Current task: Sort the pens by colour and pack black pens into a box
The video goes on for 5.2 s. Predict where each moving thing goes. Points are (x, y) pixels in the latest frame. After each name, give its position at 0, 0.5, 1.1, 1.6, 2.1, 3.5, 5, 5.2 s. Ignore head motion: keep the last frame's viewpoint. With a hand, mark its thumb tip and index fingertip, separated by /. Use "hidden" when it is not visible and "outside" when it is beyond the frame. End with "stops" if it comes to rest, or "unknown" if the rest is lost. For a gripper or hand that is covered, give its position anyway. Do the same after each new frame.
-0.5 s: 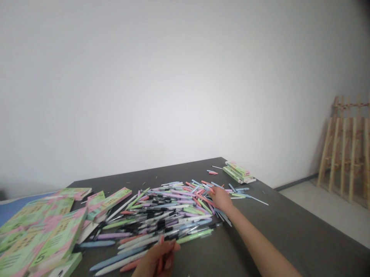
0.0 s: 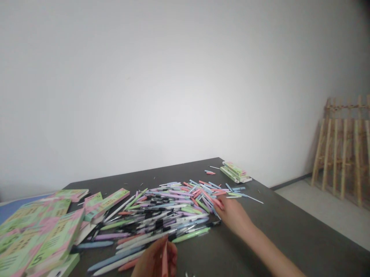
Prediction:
pink pen: (165, 259) (234, 264) hidden hidden hidden (239, 272) stops
short pink pen barrel: (220, 204) (240, 251) hidden hidden hidden (291, 261) hidden (213, 258)
small bunch of black pens: hidden hidden hidden hidden (163, 239) (274, 256) (282, 254) (282, 254)
coral pen with clear cap: (132, 264) (132, 264) (151, 254) (149, 268) stops
right hand: (217, 206)/(218, 208) (234, 252)/(235, 257) (188, 231)/(186, 230) (180, 228)/(180, 229) (173, 236)/(174, 237) (289, 268)/(292, 274) (198, 257)/(196, 255) (211, 236)/(200, 231)

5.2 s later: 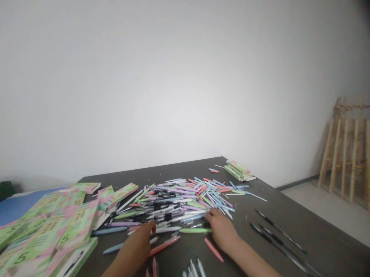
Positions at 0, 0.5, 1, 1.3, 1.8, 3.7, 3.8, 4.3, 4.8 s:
small bunch of black pens: (282, 245) (282, 245) (282, 245) (282, 245) (266, 232) (274, 233) stops
black pen: (199, 224) (203, 217) (281, 225) (284, 225) (273, 220) hidden hidden hidden hidden
bunch of black pens: hidden hidden hidden hidden hidden (161, 205) (161, 205) (159, 200) (139, 196)
left hand: (143, 239)/(154, 234) (158, 220)/(163, 214) (162, 216)/(166, 214) (164, 213)/(167, 213) (164, 210)/(177, 206) (141, 250)/(149, 240) (142, 225)/(148, 219) (149, 212)/(153, 209) (139, 200)/(138, 198)
right hand: (216, 228)/(206, 223) (216, 215)/(210, 213) (282, 220)/(282, 229) (284, 226)/(286, 235) (270, 234)/(270, 222) (188, 212)/(181, 205) (178, 212)/(170, 205) (173, 210)/(168, 204) (172, 195)/(171, 194)

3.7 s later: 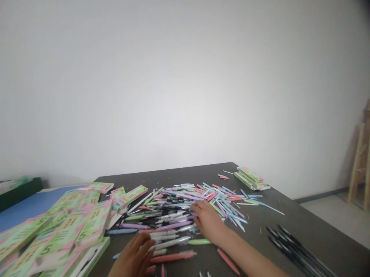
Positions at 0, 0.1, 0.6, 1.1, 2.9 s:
bunch of black pens: (172, 209) (172, 209) (168, 203) (149, 198) (182, 227)
left hand: (151, 253)/(158, 244) (152, 227)/(157, 222) (159, 214)/(163, 212) (149, 202)/(148, 200) (185, 211)/(182, 226)
right hand: (197, 218)/(190, 210) (187, 217)/(179, 209) (182, 214)/(177, 208) (181, 199)/(180, 198) (187, 232)/(186, 238)

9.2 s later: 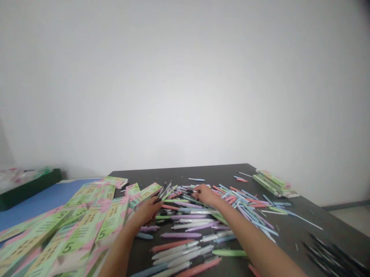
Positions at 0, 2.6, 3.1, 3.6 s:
handful of black pens: (162, 195) hidden (361, 260) (361, 260)
few black pens: hidden hidden (167, 213) (141, 203)
left hand: (162, 199)/(162, 206) (163, 224)/(168, 220) (157, 218)/(164, 216) (150, 198)/(147, 201)

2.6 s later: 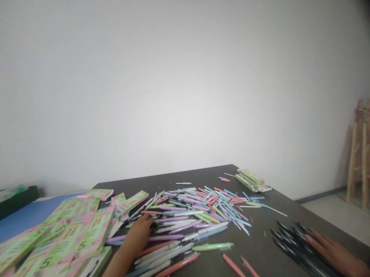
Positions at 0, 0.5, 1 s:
few black pens: hidden (151, 220) (124, 212)
left hand: (147, 230)/(153, 227) (141, 225)/(148, 222) (133, 206)/(130, 210)

